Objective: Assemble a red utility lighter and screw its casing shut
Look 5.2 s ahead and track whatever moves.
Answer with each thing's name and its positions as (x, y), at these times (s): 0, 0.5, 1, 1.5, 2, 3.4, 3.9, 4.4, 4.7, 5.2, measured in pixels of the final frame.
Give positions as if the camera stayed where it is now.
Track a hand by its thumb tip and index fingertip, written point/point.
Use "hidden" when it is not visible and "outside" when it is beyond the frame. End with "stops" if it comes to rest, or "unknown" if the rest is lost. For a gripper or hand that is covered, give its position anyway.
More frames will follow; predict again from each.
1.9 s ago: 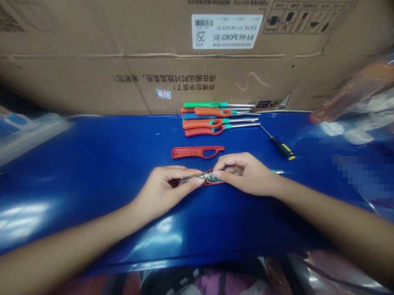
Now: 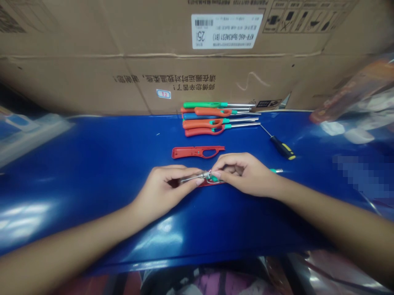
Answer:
left hand: (203, 182)/(206, 175) (204, 184)/(209, 176) (204, 184)/(208, 175) (204, 183)/(208, 174) (199, 182)/(204, 174) (190, 185)/(195, 185) (187, 185)/(193, 184) (190, 185)/(198, 182) (189, 184)/(195, 184) (189, 186)/(195, 185)
right hand: (213, 175)/(213, 177) (213, 177)/(212, 179) (211, 173)/(215, 180) (212, 173)/(212, 178) (216, 174)/(211, 169) (214, 185)/(204, 177) stops

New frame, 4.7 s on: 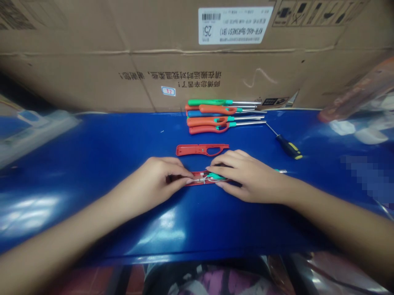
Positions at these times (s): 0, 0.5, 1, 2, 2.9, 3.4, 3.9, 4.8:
left hand: (194, 181)/(199, 181) (194, 183)/(199, 182) (194, 185)/(201, 183) (195, 186)/(200, 186) (195, 185)/(199, 185) (194, 184)/(199, 182) (192, 182)/(197, 177) (199, 185)/(218, 179)
right hand: (219, 183)/(209, 175) (218, 185)/(208, 175) (221, 194)/(204, 184) (221, 209)/(201, 188) (220, 187)/(205, 180) (225, 177)/(211, 173) (223, 178)/(212, 174) (227, 176)/(216, 173)

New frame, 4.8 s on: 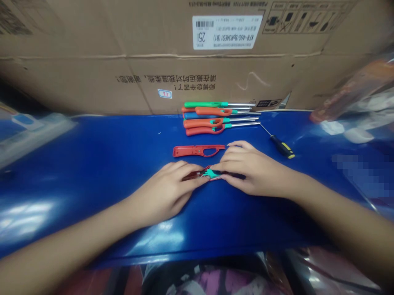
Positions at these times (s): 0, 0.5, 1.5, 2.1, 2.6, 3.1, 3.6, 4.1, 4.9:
red lighter casing cover: (198, 151) (198, 151) (198, 151) (198, 151) (211, 149) (206, 164) (205, 171) stops
left hand: (195, 186)/(214, 179) (194, 185)/(214, 179) (190, 181)/(199, 176) (193, 180)/(198, 176) (191, 181)/(197, 177) (189, 176)/(200, 158) (193, 182)/(202, 167) (192, 182)/(201, 169) (193, 184)/(200, 171)
right hand: (223, 176)/(212, 173) (225, 174)/(223, 179) (230, 174)/(228, 177) (229, 156)/(213, 153) (228, 156)/(230, 156) (225, 162)/(215, 149) (219, 177)/(213, 167) (219, 180)/(214, 168) (219, 182)/(212, 166)

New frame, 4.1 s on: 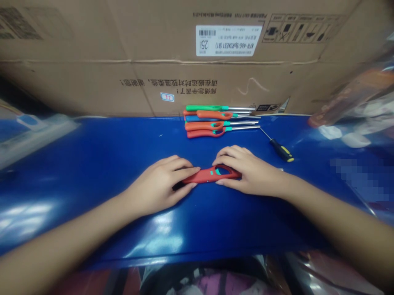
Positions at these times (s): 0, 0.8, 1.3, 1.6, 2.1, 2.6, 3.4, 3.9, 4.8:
red utility lighter body: (209, 177) (208, 178) (207, 175) (207, 173) (207, 169) (205, 176) (204, 174) (198, 160) (200, 170)
red lighter casing cover: (206, 175) (206, 175) (205, 173) (204, 172) (204, 167) (200, 175) (200, 174) (194, 160) (198, 168)
left hand: (193, 183)/(202, 171) (194, 185)/(201, 173) (194, 183)/(201, 173) (193, 183)/(200, 173) (194, 173)/(189, 182) (202, 185)/(208, 172) (192, 185)/(205, 175) (186, 169)/(192, 161) (191, 178)/(200, 167)
right hand: (219, 182)/(215, 170) (220, 185)/(213, 168) (220, 179)/(213, 175) (222, 177)/(218, 173) (222, 166)/(224, 166) (216, 182)/(208, 171) (223, 174)/(221, 174) (232, 158)/(226, 146) (224, 169)/(216, 164)

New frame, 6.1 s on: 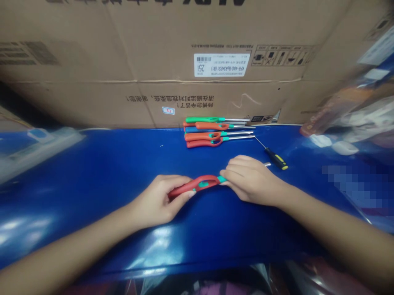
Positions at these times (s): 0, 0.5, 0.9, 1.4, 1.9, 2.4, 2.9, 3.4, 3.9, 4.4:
red utility lighter body: (199, 184) (205, 177) (206, 181) (210, 185) (212, 193) (223, 196) stops
red lighter casing cover: (196, 182) (201, 176) (201, 180) (206, 185) (208, 192) (220, 196) stops
black and yellow screwdriver: (274, 157) (274, 157) (268, 152) (213, 157) (174, 153) (229, 145) (225, 159) (224, 161) (222, 176) (223, 176)
small silver screw: (162, 145) (162, 145) (162, 145) (162, 145) (161, 146) (206, 173) (200, 187) (200, 189) (204, 202) (205, 201)
left hand: (195, 193)/(194, 196) (190, 186)/(194, 174) (188, 187)/(192, 177) (192, 192)/(198, 179) (195, 205)/(203, 191) (206, 212)/(213, 193) (203, 194)/(204, 187) (199, 193)/(201, 192) (205, 206)/(208, 205) (207, 206)/(208, 205)
right hand: (224, 180)/(223, 181) (227, 174)/(231, 176) (261, 154)/(273, 152) (216, 158)/(216, 157) (180, 153)/(184, 155) (237, 121)/(236, 134) (235, 137)/(229, 149) (234, 137)/(229, 151) (227, 167)/(221, 152) (225, 191)/(232, 148)

